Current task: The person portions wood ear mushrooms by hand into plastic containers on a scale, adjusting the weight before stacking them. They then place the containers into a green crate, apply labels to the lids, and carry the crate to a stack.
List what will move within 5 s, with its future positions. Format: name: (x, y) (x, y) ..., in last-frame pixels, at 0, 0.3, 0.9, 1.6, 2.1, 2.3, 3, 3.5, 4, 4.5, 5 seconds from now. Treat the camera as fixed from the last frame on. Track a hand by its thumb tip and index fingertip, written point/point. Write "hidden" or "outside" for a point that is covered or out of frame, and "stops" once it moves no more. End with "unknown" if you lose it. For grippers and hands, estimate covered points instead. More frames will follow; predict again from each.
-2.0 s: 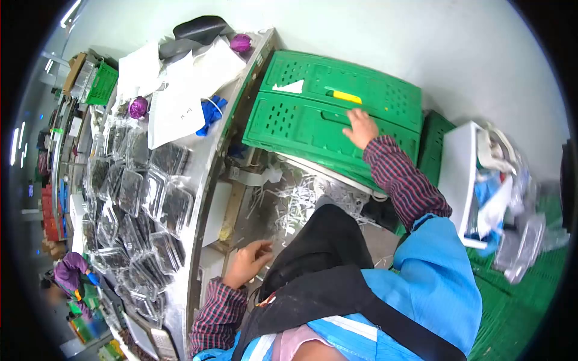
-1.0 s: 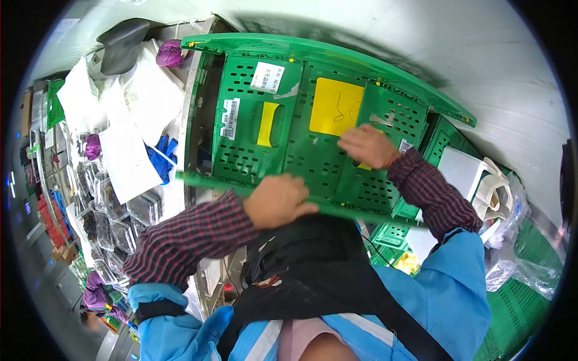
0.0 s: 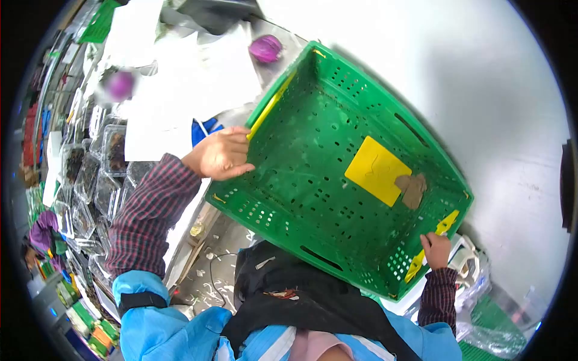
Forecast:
clear mushroom container: hidden hidden (127, 283) (125, 263) (132, 272) (135, 276) (135, 283) (134, 279) (137, 280) (138, 281) (123, 269)
clear mushroom container: hidden hidden hidden hidden hidden hidden hidden (141, 261) (137, 261) (131, 260) (124, 258)
clear mushroom container: hidden hidden (180, 199) (180, 199) (180, 199) (180, 199) (175, 239) (179, 240) (150, 229) (156, 251) (137, 251)
left hand: (261, 182)/(247, 173) (252, 204)/(246, 198) (147, 297)/(143, 295) (125, 274)/(122, 263) unknown
right hand: (422, 238)/(427, 241) (346, 132)/(347, 127) (181, 212)/(180, 207) (154, 220)/(164, 210) unknown

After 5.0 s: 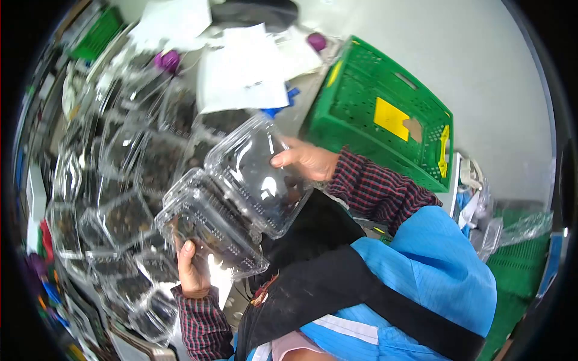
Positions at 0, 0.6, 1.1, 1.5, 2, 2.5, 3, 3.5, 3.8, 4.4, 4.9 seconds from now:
clear mushroom container: (208, 236) (381, 94) (355, 96) (373, 91) (360, 81) (353, 81) (352, 81) (353, 81) (354, 78) (355, 75) (356, 74)
clear mushroom container: (201, 194) (330, 105) (376, 80) stops
clear mushroom container: (233, 194) (355, 119) (394, 98) stops
clear mushroom container: (260, 173) (418, 100) (431, 111) (417, 109) stops
yellow card: (391, 118) (391, 118) (391, 118) (391, 118) (391, 118) (391, 118) (408, 120) (410, 123) (412, 118) stops
brown crumpled scrap: (414, 128) (414, 128) (414, 128) (414, 128) (412, 127) (407, 134) (405, 138) (415, 149) (416, 160) hidden hidden
left hand: (188, 241)/(185, 222) (380, 89)/(368, 86) (349, 89)/(338, 82) (369, 108)/(371, 84) (358, 109)/(369, 102) (352, 106)/(361, 100) (352, 107)/(360, 100) (353, 105)/(359, 101) (354, 101)/(359, 97) (356, 100)/(359, 97) (356, 97)/(363, 90)
right hand: (276, 161)/(256, 142) (411, 108)/(403, 107) (426, 121)/(421, 120) (410, 119)/(405, 120) (412, 134)/(415, 125) (408, 124)/(408, 115) (408, 123)/(410, 115) (416, 131)/(421, 127) (413, 146)/(423, 135) (394, 144)/(391, 139) (374, 108)/(374, 106)

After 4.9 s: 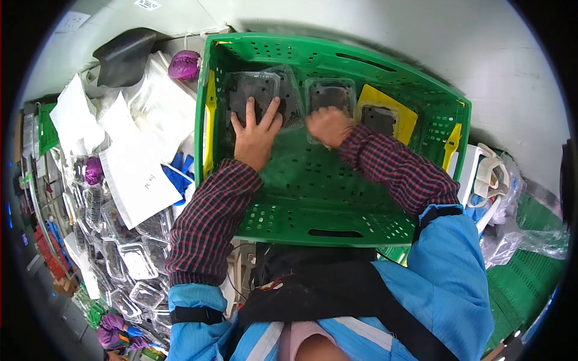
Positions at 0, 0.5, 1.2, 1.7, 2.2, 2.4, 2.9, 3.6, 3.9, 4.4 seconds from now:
clear mushroom container: (285, 95) (285, 94) (300, 102) stops
clear mushroom container: (330, 101) (330, 101) (345, 99) (344, 113) stops
clear mushroom container: hidden hidden hidden hidden (201, 310) (201, 310) (202, 308) (184, 338) (173, 330) (182, 327)
clear mushroom container: hidden hidden hidden hidden (134, 304) (134, 304) (147, 299) (168, 318) (171, 326) (181, 318)
brown crumpled scrap: hidden (309, 121) (335, 132) (383, 180) (259, 285) hidden hidden hidden hidden hidden
left hand: (267, 133)/(277, 116) (267, 136)/(279, 116) (270, 137)/(284, 110) (269, 126)/(284, 98) (220, 280)/(211, 273) (194, 312)/(185, 310) (205, 315)/(204, 319) (190, 347)/(191, 342) (180, 340)/(181, 336) (191, 339)/(186, 332)
right hand: (313, 127)/(314, 121) (295, 86)/(306, 85) (324, 104)/(332, 101) (375, 158)/(377, 150) (241, 250)/(242, 246) (209, 280)/(207, 279) (151, 298)/(131, 290) (166, 316)/(161, 307) (170, 320)/(164, 310) (177, 313)/(172, 303)

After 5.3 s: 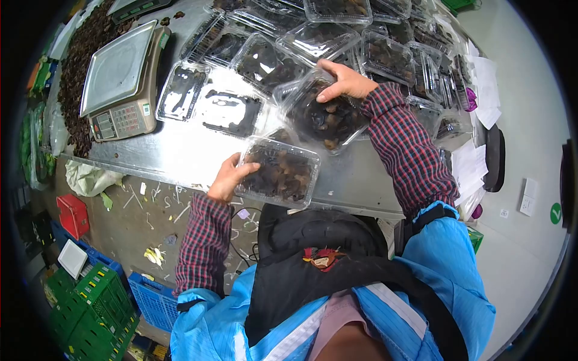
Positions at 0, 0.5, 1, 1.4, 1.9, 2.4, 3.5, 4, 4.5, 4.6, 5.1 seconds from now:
clear mushroom container: (443, 255) (443, 255) (443, 255) (443, 255) (443, 255) (443, 255) (443, 255) (443, 252) (444, 252) (445, 254) (463, 264)
clear mushroom container: (278, 172) (282, 177) (321, 177) (455, 247) (429, 259) (437, 242) (437, 241) (441, 247) stops
clear mushroom container: (327, 110) (331, 148) (416, 189) (461, 282) (428, 283) (412, 294) (418, 295) stops
clear mushroom container: (280, 137) (279, 136) (383, 184) (475, 277) (451, 270) (437, 266) stops
clear mushroom container: (291, 97) (336, 135) (382, 181) (458, 269) (463, 286) (466, 297) stops
left hand: (256, 162)/(253, 154) (271, 183)/(261, 161) (308, 155)/(317, 150) (467, 237)/(463, 239) (435, 260)/(433, 251) (439, 239)/(443, 230) (435, 241)/(439, 233) (437, 249)/(440, 242) (437, 255)/(440, 247) (437, 257)/(439, 249) (463, 266)/(465, 255)
right hand: (319, 99)/(313, 76) (334, 131)/(341, 111) (417, 167)/(403, 159) (464, 282)/(463, 272) (427, 284)/(423, 279) (412, 296)/(409, 293) (436, 262)/(433, 262) (436, 257)/(430, 258) (443, 256)/(436, 255) (442, 258)/(437, 257) (456, 276)/(455, 268)

